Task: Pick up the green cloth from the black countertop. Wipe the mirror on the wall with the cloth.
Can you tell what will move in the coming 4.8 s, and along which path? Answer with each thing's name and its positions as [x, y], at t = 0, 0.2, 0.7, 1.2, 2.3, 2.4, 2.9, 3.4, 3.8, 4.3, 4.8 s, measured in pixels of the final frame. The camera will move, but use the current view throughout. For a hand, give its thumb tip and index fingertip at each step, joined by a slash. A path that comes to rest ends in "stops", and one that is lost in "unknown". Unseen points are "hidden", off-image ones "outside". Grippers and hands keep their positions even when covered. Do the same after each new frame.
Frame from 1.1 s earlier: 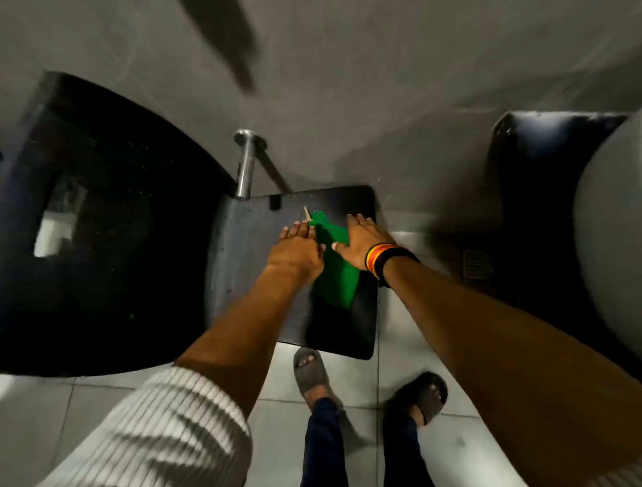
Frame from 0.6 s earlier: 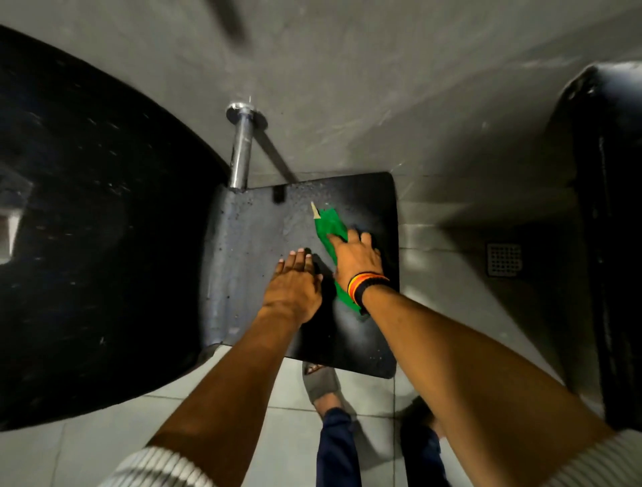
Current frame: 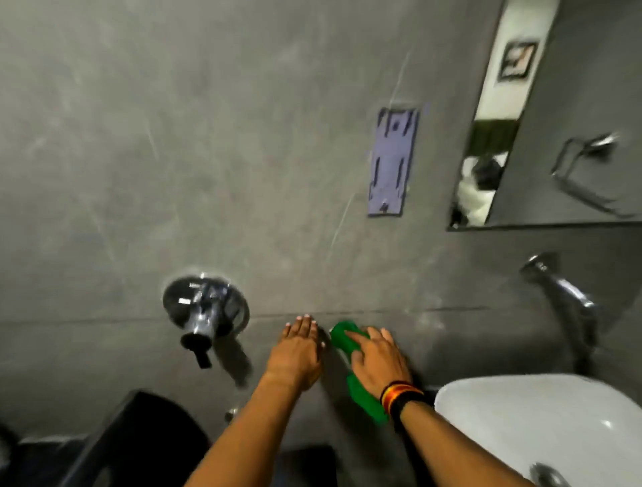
green cloth: [359, 370] [414, 264] [548, 91] [493, 134] outside outside outside outside [511, 174] outside [451, 156]
left hand: [320, 338]/[311, 316] [360, 249]/[354, 224] [387, 72]/[383, 24] [370, 96]/[378, 36] [374, 100]/[364, 59] [375, 100]/[366, 56] [368, 110]/[364, 61] [375, 106]/[375, 50] [373, 106]/[374, 50] [368, 111]/[374, 55] [361, 146]/[365, 95]
right hand: [358, 350]/[347, 328] [418, 242]/[398, 217] [504, 156]/[530, 84] [461, 158]/[483, 118] outside outside outside outside [478, 199]/[505, 166] outside [436, 178]/[437, 130]

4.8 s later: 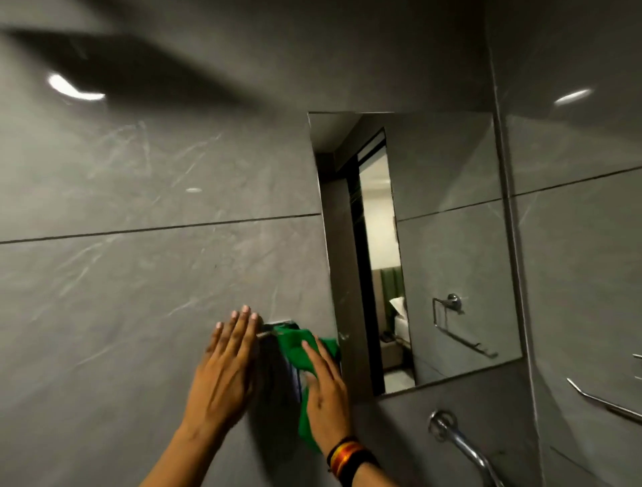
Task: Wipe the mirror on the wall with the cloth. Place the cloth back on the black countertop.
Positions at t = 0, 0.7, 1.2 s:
green cloth: [305, 367] outside outside
left hand: [246, 360]/[248, 319] outside outside
right hand: [312, 374]/[300, 341] outside outside

